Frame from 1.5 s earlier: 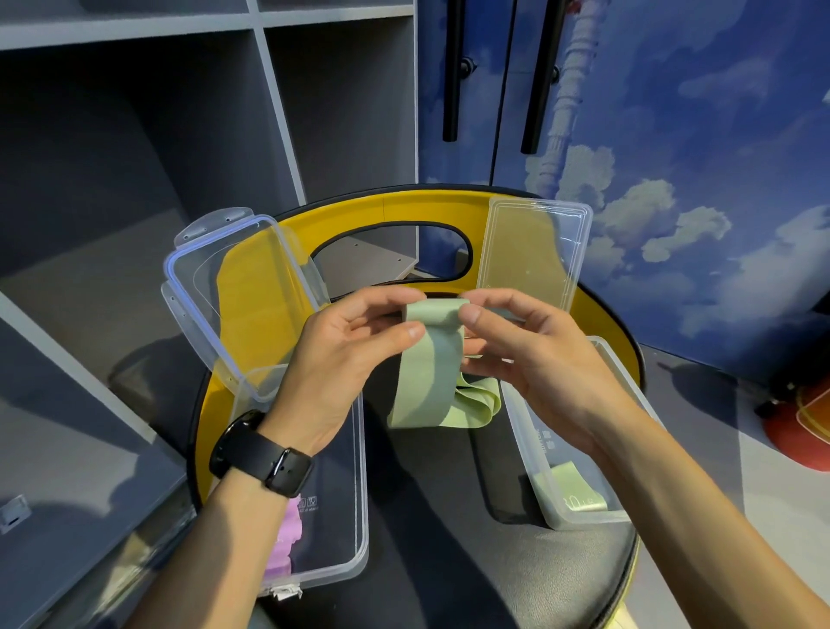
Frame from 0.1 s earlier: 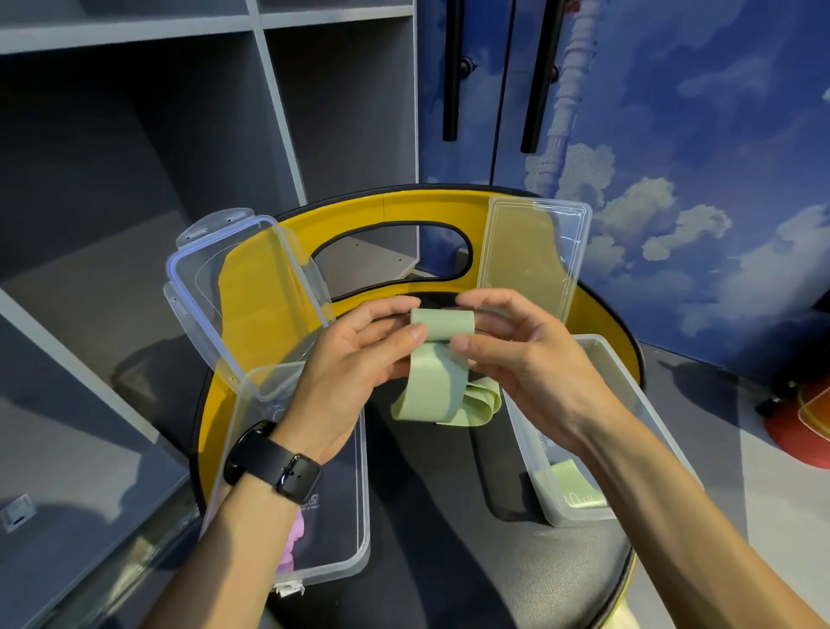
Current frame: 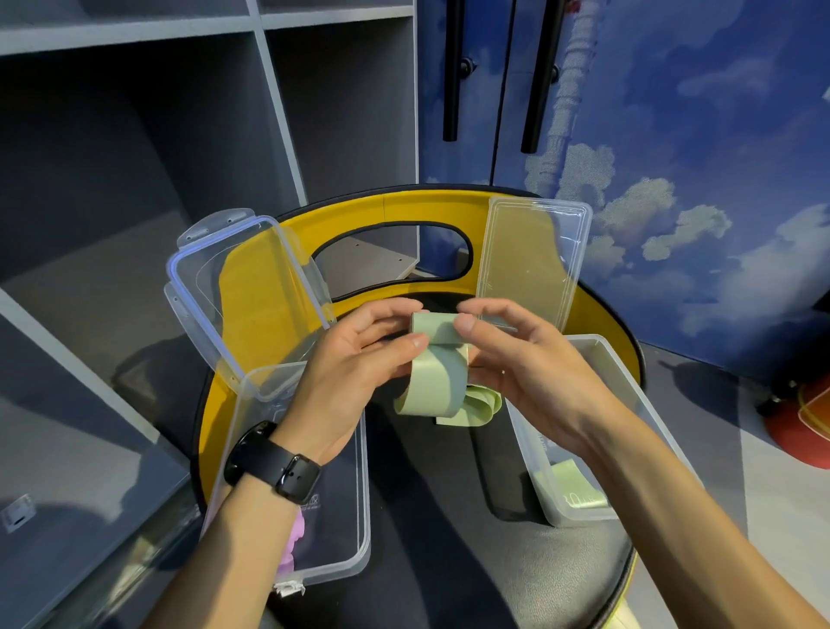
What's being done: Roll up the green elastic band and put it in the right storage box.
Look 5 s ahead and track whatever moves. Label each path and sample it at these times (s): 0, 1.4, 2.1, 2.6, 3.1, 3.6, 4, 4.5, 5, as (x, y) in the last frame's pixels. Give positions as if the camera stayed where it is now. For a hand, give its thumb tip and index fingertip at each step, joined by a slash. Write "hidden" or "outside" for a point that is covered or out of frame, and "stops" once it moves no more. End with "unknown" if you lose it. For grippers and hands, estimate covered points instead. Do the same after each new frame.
light green elastic band: (436, 359) (448, 360) (484, 380) (539, 390) (590, 412) (578, 452) (562, 461) (562, 452) (558, 451)
left hand: (420, 338)/(425, 306) (425, 349)/(429, 325) (463, 396)/(473, 349) (503, 394)/(527, 355) (560, 414)/(566, 384) (547, 438)/(562, 424) (533, 435)/(553, 421) (532, 425)/(548, 414) (531, 423)/(550, 413)
right hand: (456, 329)/(451, 314) (460, 371)/(458, 337) (473, 386)/(461, 365) (520, 395)/(505, 366) (571, 414)/(561, 394) (583, 449)/(558, 430) (572, 468)/(544, 442) (562, 454)/(538, 429) (559, 462)/(532, 432)

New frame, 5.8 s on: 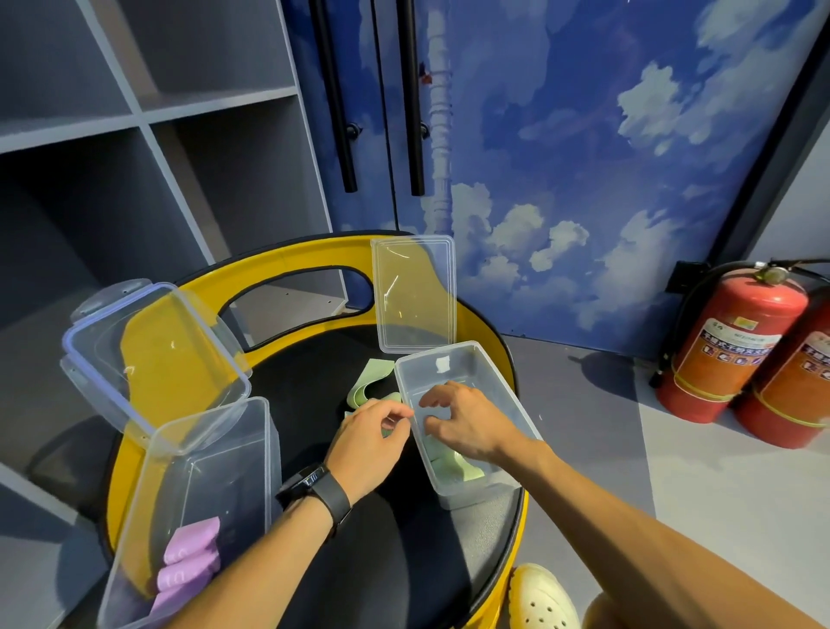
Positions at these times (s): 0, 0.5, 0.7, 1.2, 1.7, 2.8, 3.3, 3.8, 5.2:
light green elastic band: (371, 384) (371, 384) (371, 384) (364, 399) (359, 402) (266, 332) (266, 347) (255, 370) (267, 356)
left hand: (403, 414)/(413, 409) (332, 415)/(342, 407) (308, 417)/(317, 407) (311, 405)/(322, 397) (314, 400)/(324, 392) (226, 237)/(245, 236) (201, 222)/(213, 209) (208, 234)/(221, 224) (226, 250)/(234, 227)
right hand: (423, 417)/(418, 402) (350, 402)/(345, 401) (329, 401)/(324, 400) (340, 385)/(360, 374) (353, 381)/(347, 369) (245, 222)/(254, 226) (247, 222)/(244, 221) (236, 235)/(244, 233) (250, 250)/(254, 241)

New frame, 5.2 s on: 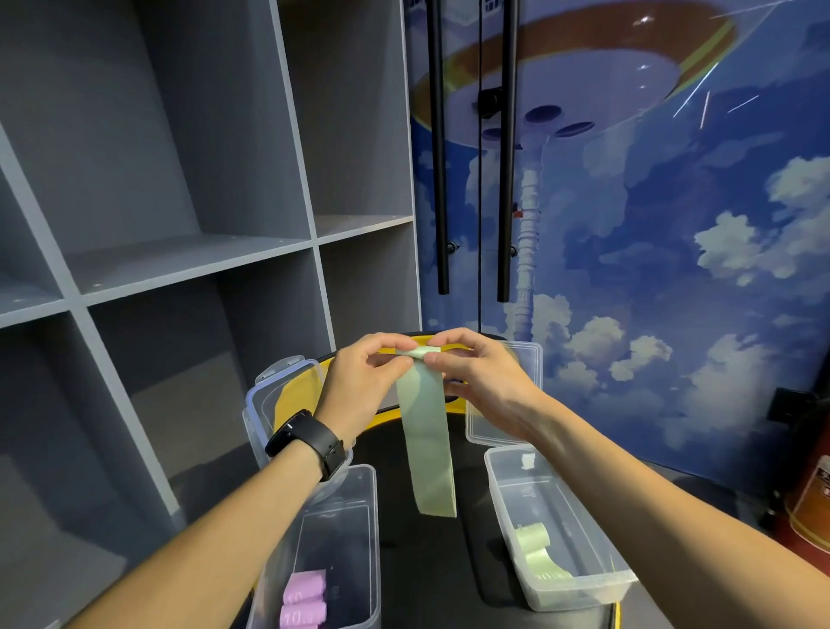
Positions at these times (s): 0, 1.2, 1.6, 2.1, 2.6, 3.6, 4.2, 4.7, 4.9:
light green elastic band: (427, 431) (429, 451) (419, 476) (426, 486) (427, 489) (434, 486) (427, 497) (423, 496) (431, 497)
left hand: (407, 352)/(417, 339) (415, 392)/(415, 382) (412, 427)/(415, 409) (414, 444)/(417, 429) (415, 453)/(419, 441) (423, 469)/(424, 445) (410, 464)/(420, 454) (418, 472)/(417, 452) (417, 480)/(419, 455)
right hand: (425, 355)/(423, 348) (427, 399)/(429, 382) (419, 424)/(420, 415) (423, 451)/(423, 431) (428, 469)/(428, 448) (441, 468)/(440, 449) (433, 484)/(437, 461) (441, 471)/(438, 459) (441, 477)/(439, 460)

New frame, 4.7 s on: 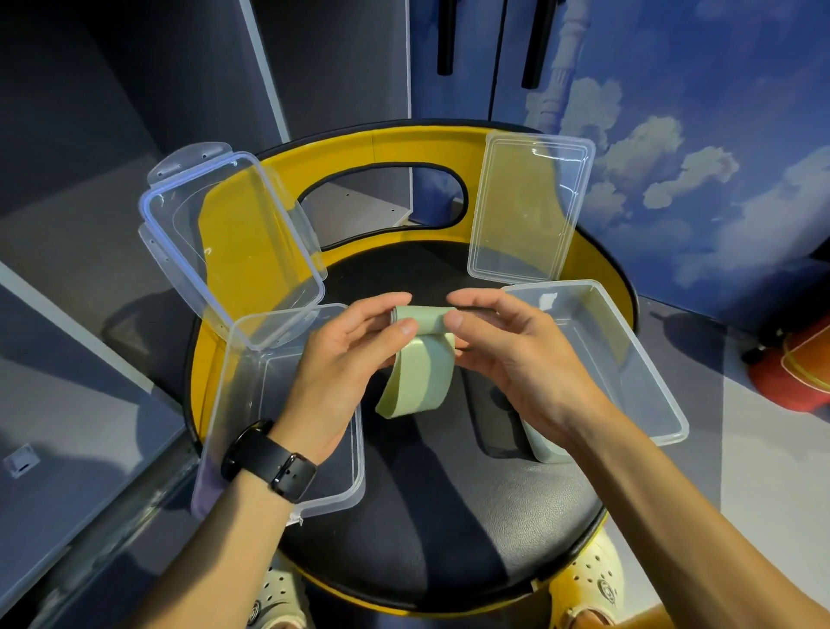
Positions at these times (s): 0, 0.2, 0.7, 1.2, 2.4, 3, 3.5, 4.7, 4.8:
light green elastic band: (421, 355) (433, 356) (426, 353) (431, 352) (425, 351) (425, 346) (428, 354) (505, 320) (518, 320)
left hand: (416, 324)/(414, 293) (412, 333)/(416, 298) (416, 334)/(412, 289) (413, 331)/(410, 288) (406, 333)/(408, 305) (406, 329)/(411, 309) (415, 365)/(417, 331) (443, 360)/(445, 317) (459, 346)/(464, 312)
right hand: (450, 321)/(444, 304) (448, 328)/(445, 305) (443, 322)/(427, 308) (444, 334)/(444, 302) (444, 325)/(436, 302) (444, 342)/(436, 318) (431, 365)/(421, 330) (504, 334)/(489, 307) (516, 333)/(501, 305)

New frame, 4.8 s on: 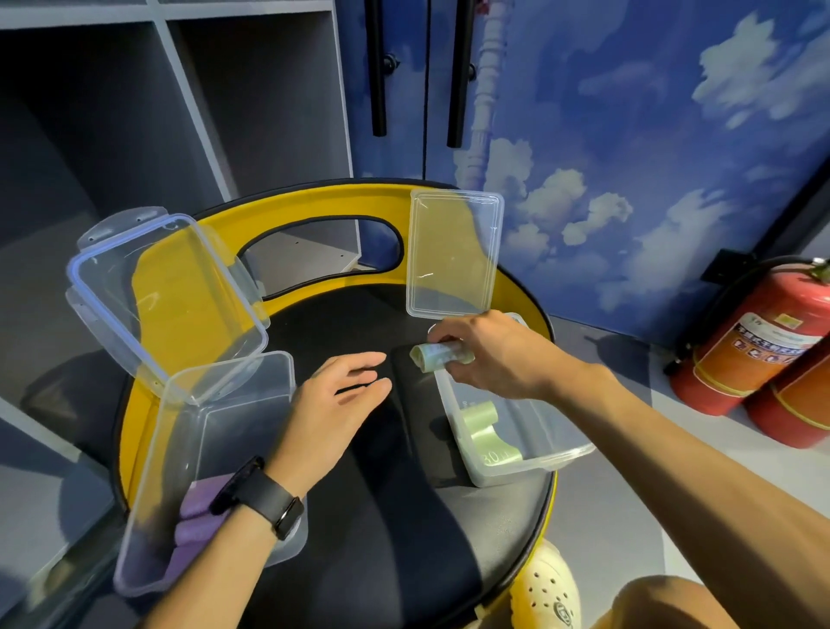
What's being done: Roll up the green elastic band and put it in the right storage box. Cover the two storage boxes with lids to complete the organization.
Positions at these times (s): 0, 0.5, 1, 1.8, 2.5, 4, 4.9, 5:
light green elastic band: (440, 355) (473, 376) (466, 399) (469, 389) stops
clear lid with blue rim and latches: (167, 307) (167, 307) (167, 307) (167, 307) (167, 307) (181, 308) (164, 377) (178, 393)
left hand: (386, 383)/(388, 352) (429, 376)/(429, 347) (428, 376)/(430, 351) (411, 381)/(415, 360) (194, 386)/(196, 366) (82, 255)/(103, 254) (55, 465)/(93, 433) (59, 491)/(103, 456)
right hand: (440, 367)/(426, 342) (483, 383)/(470, 366) (474, 395)/(453, 386) (470, 349)/(460, 355) (246, 331)/(240, 338) (173, 226)/(193, 208) (228, 399)/(238, 379) (234, 422)/(252, 395)

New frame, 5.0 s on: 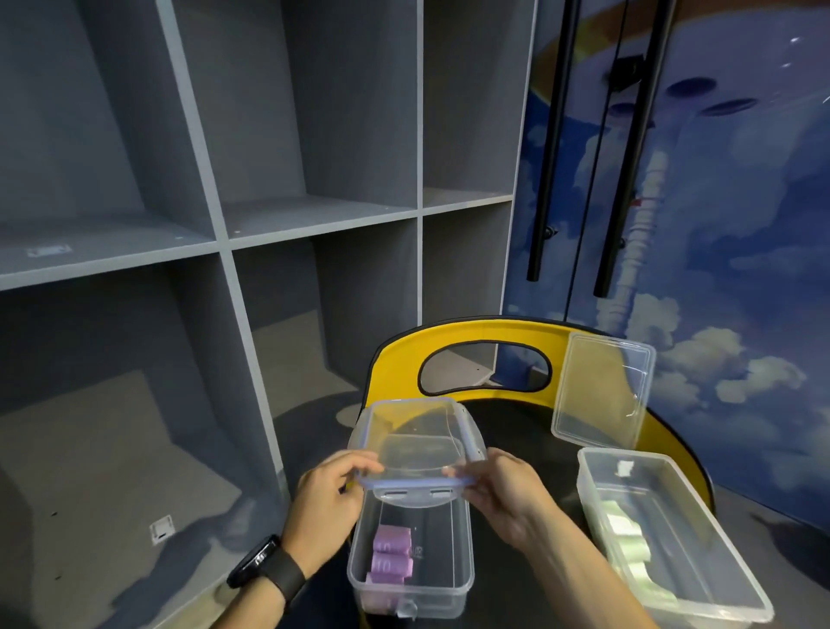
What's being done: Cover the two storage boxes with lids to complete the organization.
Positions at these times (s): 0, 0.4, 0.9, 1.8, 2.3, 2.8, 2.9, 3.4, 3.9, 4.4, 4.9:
clear lid with blue rim and latches: (415, 447) (411, 463) (416, 494) (414, 510) (465, 518) (486, 521) stops
clear storage box with pink bands: (412, 538) (412, 538) (412, 538) (414, 533) (464, 540) (481, 545) (482, 545) (482, 545) (484, 545) stops
left hand: (348, 491)/(385, 474) (359, 465)/(357, 464) (365, 498)/(355, 486) (367, 512)/(357, 492) (418, 522)/(412, 502) (445, 497)/(446, 494) (444, 500)/(444, 494) (447, 499)/(424, 480) (448, 497)/(445, 505) (445, 500)/(439, 491) (444, 499)/(439, 486)
right hand: (454, 477)/(466, 461) (457, 515)/(460, 476) (461, 493)/(464, 504) (458, 520)/(467, 523) (511, 529)/(520, 527) (531, 508)/(535, 511) (530, 508)/(534, 509) (529, 512)/(541, 515) (533, 512)/(541, 514) (531, 516)/(536, 514) (538, 505)/(538, 504)

